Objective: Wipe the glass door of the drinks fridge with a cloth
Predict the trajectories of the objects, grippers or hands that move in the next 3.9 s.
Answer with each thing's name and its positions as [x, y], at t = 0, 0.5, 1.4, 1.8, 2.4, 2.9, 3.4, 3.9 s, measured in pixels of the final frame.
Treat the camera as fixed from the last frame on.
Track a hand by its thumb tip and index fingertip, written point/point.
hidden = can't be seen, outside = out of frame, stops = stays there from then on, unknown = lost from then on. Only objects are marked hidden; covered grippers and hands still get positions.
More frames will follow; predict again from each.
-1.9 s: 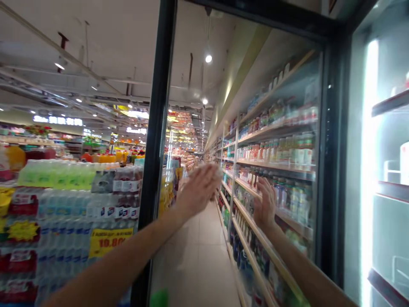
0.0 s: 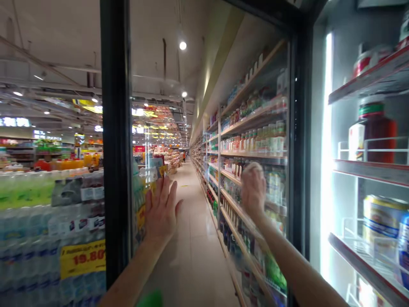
white cloth: [253, 171] [278, 180] [250, 198] [223, 156] [242, 131] [261, 122] [225, 109] [173, 139]
black-framed glass fridge door: [206, 171] [205, 169] [204, 170] [210, 166] [213, 162] [202, 159] [203, 151] [207, 155]
left hand: [178, 200]/[175, 183] [189, 203]/[186, 186] [186, 199]/[184, 183] [183, 202]/[182, 186] [160, 206]/[154, 187] [164, 188]/[157, 168] [165, 153]/[155, 129] [157, 161]/[150, 136]
right hand: [241, 188]/[237, 176] [255, 187]/[257, 173] [247, 211]/[247, 198] [221, 176]/[219, 163] [222, 151]/[220, 136] [240, 134]/[241, 120] [230, 127]/[227, 114] [184, 148]/[173, 133]

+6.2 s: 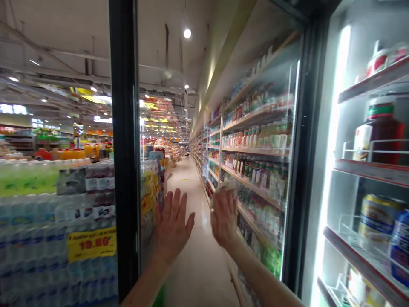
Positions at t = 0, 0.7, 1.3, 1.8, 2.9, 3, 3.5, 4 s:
white cloth: [225, 190] [234, 205] [231, 219] [273, 212] [243, 198] [216, 212] [258, 197] [233, 225]
left hand: [191, 214]/[187, 197] [198, 232]/[198, 216] [195, 235]/[196, 219] stops
right hand: [218, 212]/[218, 195] [227, 219]/[227, 204] [233, 229]/[230, 215] [254, 222]/[259, 208] [226, 220]/[227, 203] [220, 222]/[217, 206] [237, 220]/[239, 205] [232, 243]/[230, 226]

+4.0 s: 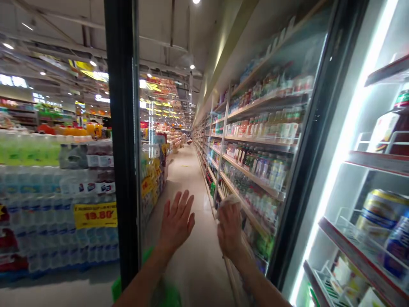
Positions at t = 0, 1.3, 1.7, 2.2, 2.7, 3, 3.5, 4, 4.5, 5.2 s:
white cloth: [229, 205] [254, 190] [267, 181] [233, 184] [226, 185] [207, 195] [208, 184] [190, 185] [208, 204] [205, 205]
black-framed glass fridge door: [217, 153] [217, 151] [210, 147] [207, 148] [219, 153] [220, 153] [226, 146] [227, 145] stops
left hand: [193, 211]/[194, 194] [188, 222]/[189, 206] [188, 219]/[188, 203] [188, 215]/[188, 201] [186, 218]/[188, 202] [184, 220]/[188, 203] [209, 204]/[209, 186] [193, 183]/[199, 167] [211, 201]/[223, 190] [208, 200]/[220, 191]
right hand: [228, 220]/[227, 205] [236, 209]/[240, 195] [249, 196]/[254, 183] [232, 198]/[231, 183] [225, 199]/[221, 185] [214, 204]/[205, 192] [218, 207]/[213, 187] [230, 182]/[237, 168] stops

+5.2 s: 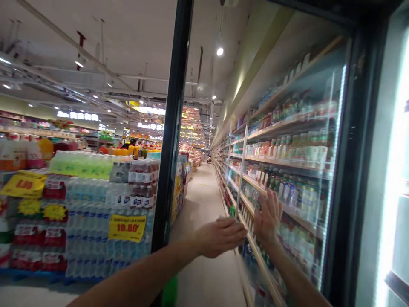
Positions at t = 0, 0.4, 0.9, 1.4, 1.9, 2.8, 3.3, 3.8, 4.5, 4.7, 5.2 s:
white cloth: [229, 230] [219, 202] [219, 182] [218, 185] [216, 169] [222, 184] [222, 182] [220, 195] [211, 190] [210, 188] [213, 168]
left hand: [232, 225]/[244, 217] [227, 203]/[239, 192] [227, 193]/[236, 180] [224, 184]/[235, 171] [226, 179]/[231, 163] [230, 196]/[241, 184] [226, 190]/[235, 177] [225, 196]/[237, 184] [217, 194]/[227, 181] [215, 190]/[225, 176] [224, 186]/[234, 172]

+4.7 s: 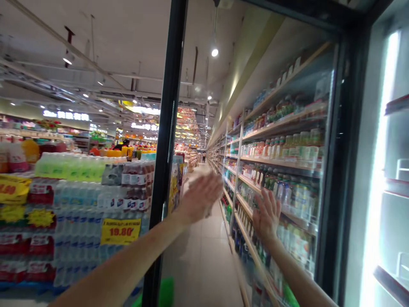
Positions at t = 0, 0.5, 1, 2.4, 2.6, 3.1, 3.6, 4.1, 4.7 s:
white cloth: [206, 190] [209, 170] [227, 196] [234, 176] [289, 178] [241, 183] [271, 177] [313, 177] [267, 181]
black-framed glass fridge door: [247, 174] [245, 174] [245, 174] [236, 170] [240, 169] [236, 168] [233, 165] stops
left hand: [211, 192]/[221, 178] [220, 188]/[230, 174] [229, 191]/[240, 179] [211, 200]/[213, 181] [213, 198]/[213, 179] [210, 194]/[212, 178] [223, 187]/[225, 170] stops
right hand: [255, 209]/[255, 196] [255, 209]/[255, 196] [256, 209]/[256, 196] [238, 188]/[238, 175] [269, 190]/[274, 175] [254, 192]/[251, 178] [265, 190]/[262, 183] [287, 186]/[290, 171] [266, 190]/[264, 177]

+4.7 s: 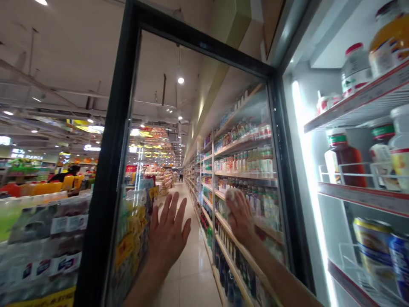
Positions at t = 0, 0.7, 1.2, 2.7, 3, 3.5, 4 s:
white cloth: [235, 200] [224, 203] [262, 190] [264, 197] [269, 194] [255, 191] [225, 200]
right hand: [235, 210]/[230, 196] [230, 212]/[224, 198] [244, 205]/[247, 189] [253, 213]/[255, 197] [253, 207]/[254, 192] [250, 206]/[249, 192] [232, 211]/[226, 198]

